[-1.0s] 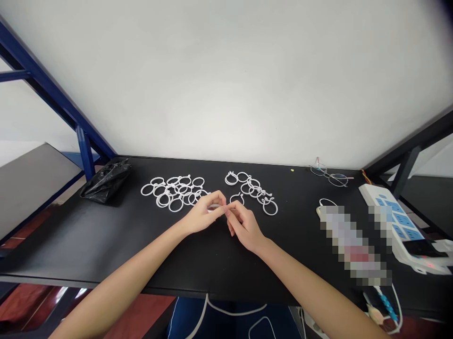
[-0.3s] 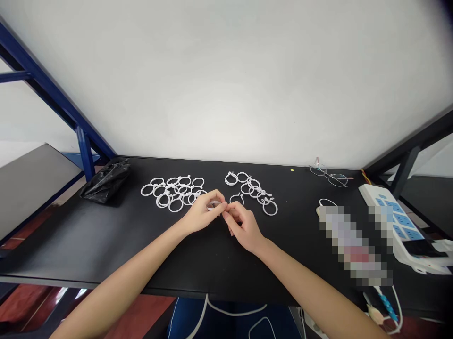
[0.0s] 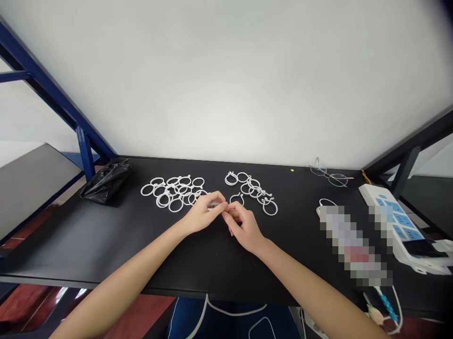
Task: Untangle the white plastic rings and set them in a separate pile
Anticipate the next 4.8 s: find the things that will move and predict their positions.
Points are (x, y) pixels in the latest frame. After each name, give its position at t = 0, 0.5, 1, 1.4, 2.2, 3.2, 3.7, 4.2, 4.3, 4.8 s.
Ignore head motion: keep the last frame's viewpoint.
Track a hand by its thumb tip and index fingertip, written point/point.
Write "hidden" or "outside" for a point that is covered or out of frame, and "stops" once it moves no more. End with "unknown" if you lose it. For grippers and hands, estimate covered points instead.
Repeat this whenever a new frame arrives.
white plastic ring: (214, 204) (214, 205) (214, 206) (214, 207) hidden hidden hidden hidden hidden (203, 195)
white plastic ring: (236, 201) (236, 201) (236, 201) (236, 201) (236, 201) (229, 212) (232, 201) (222, 204) (221, 204) (225, 209)
left hand: (227, 204)/(224, 209) (227, 203)/(224, 211) (228, 203)/(221, 212) (228, 202)/(223, 210) (209, 190)/(211, 194) (210, 193)/(210, 193) (220, 199)/(226, 195) (228, 210)/(225, 207) (228, 210)/(222, 208) (221, 213)/(220, 215)
right hand: (224, 214)/(223, 217) (223, 214)/(224, 218) (223, 214)/(224, 219) (223, 213)/(224, 218) (230, 210)/(228, 211) (226, 218)/(226, 219) (230, 208)/(229, 211) (227, 215)/(224, 210) (230, 213)/(227, 207) (230, 208)/(224, 204)

